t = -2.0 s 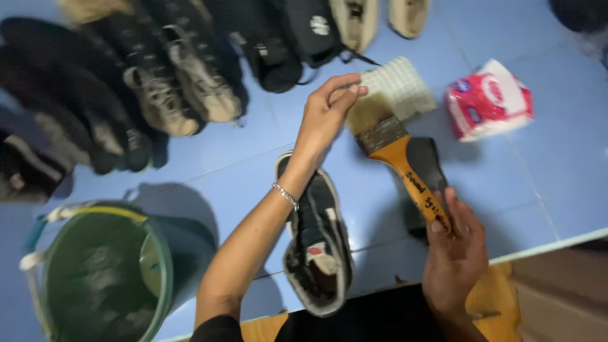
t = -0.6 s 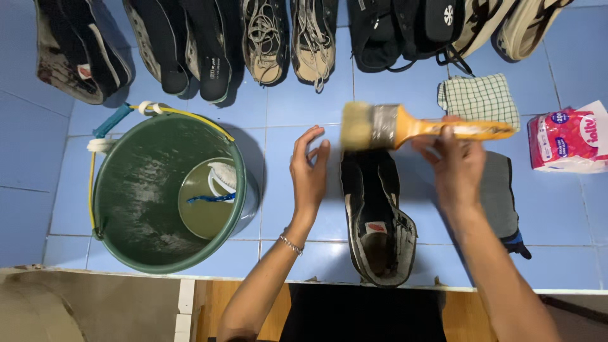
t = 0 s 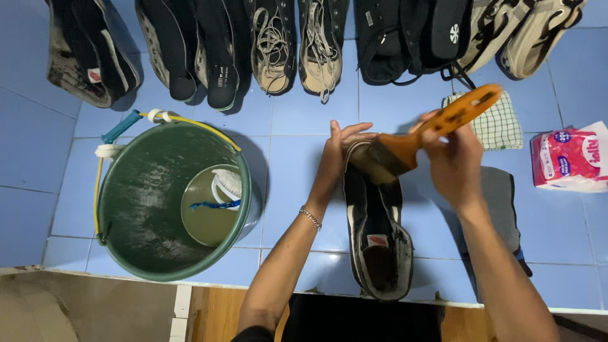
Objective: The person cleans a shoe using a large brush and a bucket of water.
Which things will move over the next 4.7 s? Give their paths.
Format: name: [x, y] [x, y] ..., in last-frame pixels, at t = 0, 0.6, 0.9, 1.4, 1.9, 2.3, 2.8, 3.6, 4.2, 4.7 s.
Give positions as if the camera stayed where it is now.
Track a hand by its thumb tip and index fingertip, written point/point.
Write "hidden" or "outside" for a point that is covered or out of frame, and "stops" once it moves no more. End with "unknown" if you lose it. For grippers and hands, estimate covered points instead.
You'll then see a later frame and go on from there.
large paintbrush with orange handle: [413, 142] [442, 134] [431, 142] [443, 145] [441, 155] [429, 151] [428, 154] [420, 143] [447, 152] [443, 173]
left hand: [332, 125]/[373, 130] [358, 136]/[362, 122] [361, 136]/[359, 145] [366, 135]/[357, 149] [365, 138]/[359, 150] [365, 138]/[359, 147] [365, 138]/[361, 146] [359, 137]/[355, 156] [359, 133]/[353, 154] [359, 133]/[355, 148]
right hand: [424, 131]/[423, 124] [408, 142]/[427, 118] [405, 138]/[409, 127] [415, 133]/[427, 125] [407, 145]/[424, 134] [402, 146]/[408, 139] [414, 142]/[418, 136] [389, 159]/[396, 149] [421, 148]/[435, 141] [422, 176]/[434, 164]

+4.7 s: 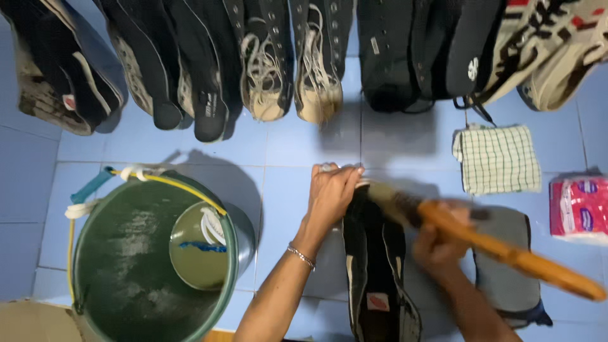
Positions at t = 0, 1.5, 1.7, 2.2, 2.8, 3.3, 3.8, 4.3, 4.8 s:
large paintbrush with orange handle: [454, 226] [453, 207] [402, 194] [400, 178] [402, 179] [397, 190] [404, 183] [406, 180] [409, 186]
black high-top sneaker with white stripe: [376, 271] [376, 285] [377, 286] [376, 285] [383, 277] stops
right hand: [431, 227]/[444, 213] [413, 201]/[428, 198] [372, 217]/[375, 202] [381, 209]/[381, 193] [389, 203]/[384, 185] [393, 204]/[373, 192] [402, 200]/[379, 188] [389, 202]/[375, 199] [389, 215]/[393, 213]

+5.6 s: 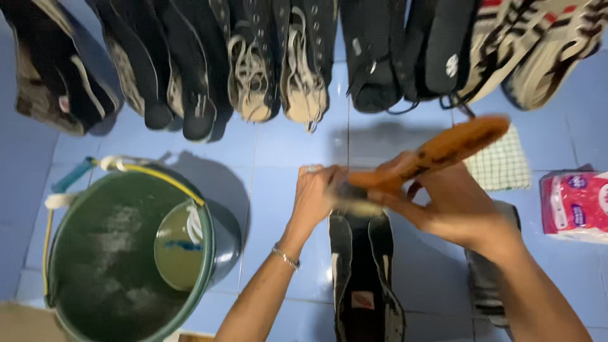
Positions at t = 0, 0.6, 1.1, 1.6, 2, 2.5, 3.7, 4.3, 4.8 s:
large paintbrush with orange handle: [401, 171] [391, 188] [389, 199] [393, 199] [406, 160] [415, 167] [415, 158] [454, 190] [416, 268]
black high-top sneaker with white stripe: [363, 271] [363, 271] [362, 269] [363, 269] [361, 269] [361, 268] [366, 268] [381, 290] [363, 286]
left hand: [342, 178]/[347, 186] [345, 174]/[340, 191] [343, 174]/[338, 192] [344, 174]/[344, 189] [340, 171]/[343, 184] [330, 170]/[337, 151] [354, 184]/[354, 183] [356, 311]/[347, 276] [313, 294]/[319, 280]
right hand: [375, 198]/[367, 185] [372, 219]/[368, 210] [372, 229]/[357, 222] [387, 227]/[372, 246] [382, 192]/[382, 177] [383, 193]/[378, 173] [398, 180]/[390, 177] [420, 210]/[400, 179] [395, 300]/[396, 294]

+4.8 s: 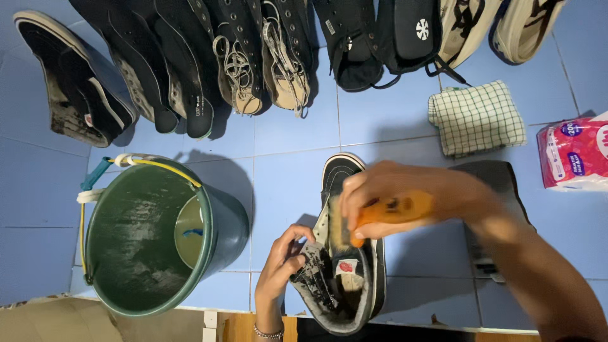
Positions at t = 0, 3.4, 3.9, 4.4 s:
large paintbrush with orange handle: [375, 215] [374, 177] [383, 180] [378, 216]
black high-top sneaker with white stripe: [347, 245] [348, 232] stops
left hand: [305, 258]/[314, 249] [319, 191]/[333, 200] stops
right hand: [357, 244]/[358, 239] [341, 201]/[340, 200] [373, 169]/[381, 166] [342, 250]/[346, 238]

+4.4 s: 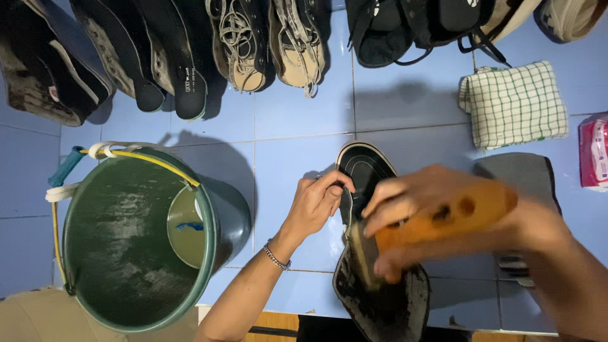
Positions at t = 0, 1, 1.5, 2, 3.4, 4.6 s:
large paintbrush with orange handle: [418, 228] [411, 215] [418, 195] [423, 157] [462, 142] [467, 150]
left hand: [338, 192]/[351, 196] [334, 186]/[351, 189] [334, 187]/[351, 190] [334, 186]/[351, 190] [347, 186]/[346, 186] [345, 178]/[338, 181]
right hand: [377, 269]/[375, 250] [376, 251]/[380, 234] [372, 223]/[375, 206] [382, 180]/[389, 159] [407, 147]/[423, 131] [425, 159]/[424, 144]

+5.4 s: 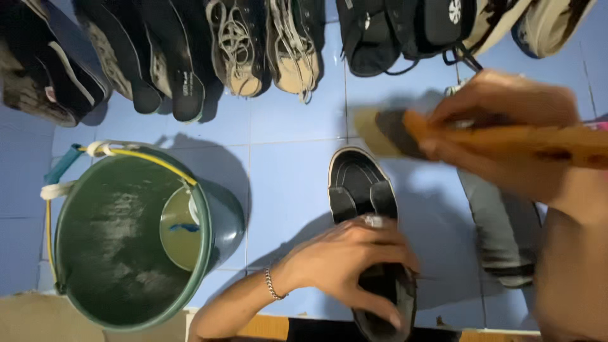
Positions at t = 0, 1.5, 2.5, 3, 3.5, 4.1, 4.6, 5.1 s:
large paintbrush with orange handle: [461, 141] [444, 156] [432, 160] [433, 176] [411, 186] [442, 187] [442, 204] [435, 198]
black high-top sneaker with white stripe: [371, 242] [372, 250] [362, 249] [325, 243] [326, 243] [342, 208] [341, 196] [334, 194]
left hand: [396, 332]/[409, 277] [415, 325]/[371, 275] [380, 327]/[399, 304] [284, 312]/[259, 288] [297, 317]/[259, 281] [268, 184]/[274, 163] [305, 136]/[290, 105] [326, 188]/[297, 155]
right hand: [423, 147]/[427, 134] [401, 154]/[414, 157] [387, 166]/[419, 189] [394, 161]/[418, 187] [362, 189]/[338, 178] [394, 189]/[406, 192] [418, 193]/[440, 233] [452, 191]/[443, 193]

